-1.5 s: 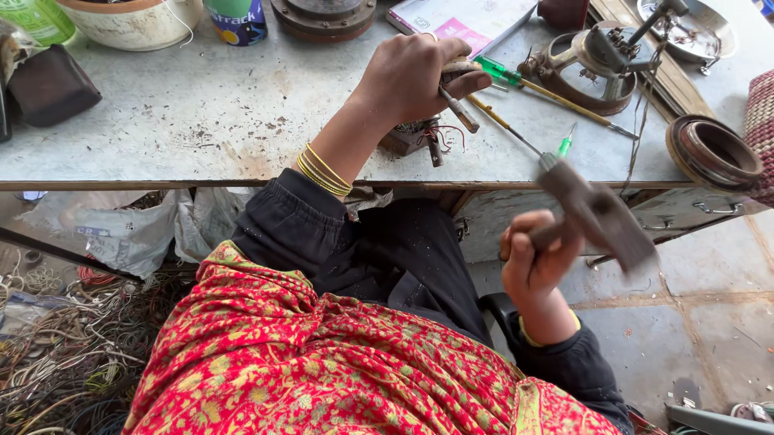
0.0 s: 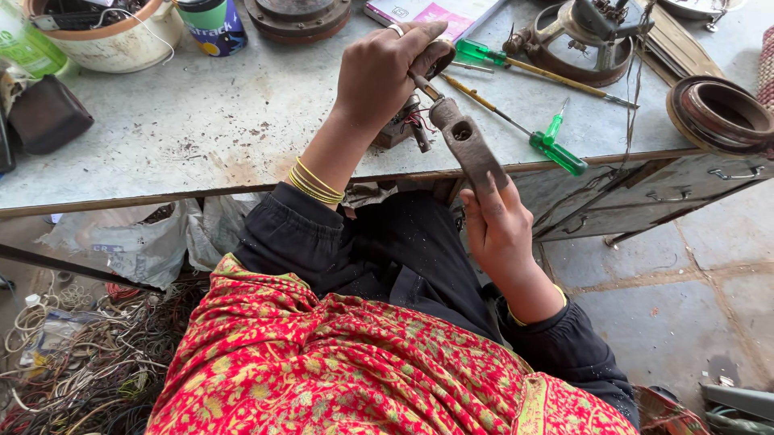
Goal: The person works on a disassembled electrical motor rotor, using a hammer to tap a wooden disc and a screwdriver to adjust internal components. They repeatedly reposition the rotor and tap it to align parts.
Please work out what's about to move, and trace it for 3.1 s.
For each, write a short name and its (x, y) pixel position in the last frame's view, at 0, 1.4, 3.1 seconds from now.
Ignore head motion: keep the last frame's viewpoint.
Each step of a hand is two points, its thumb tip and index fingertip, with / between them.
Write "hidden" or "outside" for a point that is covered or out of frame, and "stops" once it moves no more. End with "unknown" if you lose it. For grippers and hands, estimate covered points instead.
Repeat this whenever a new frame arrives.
hammer with dark metal head: (472, 151) (549, 134) (518, 101)
left hand: (450, 50)/(440, 29) (444, 36)/(430, 37) (436, 45)/(434, 31)
right hand: (466, 195)/(478, 169) (499, 198)/(525, 164) (510, 187)/(546, 148)

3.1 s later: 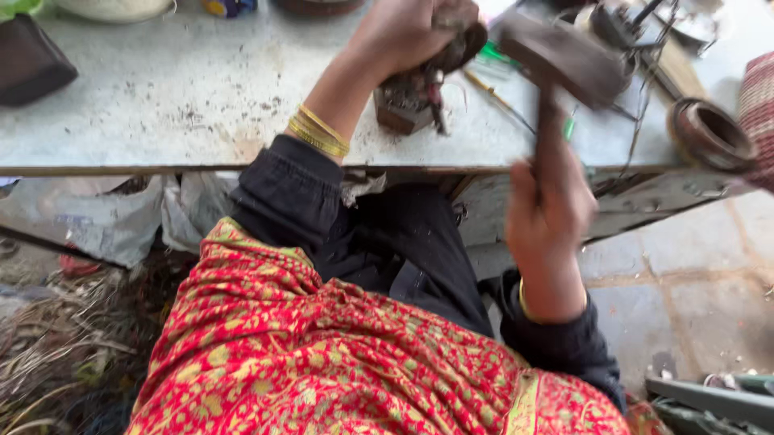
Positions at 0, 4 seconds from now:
hammer with dark metal head: (556, 85) (494, 122)
right hand: (534, 173)/(577, 136) (520, 162)/(529, 135)

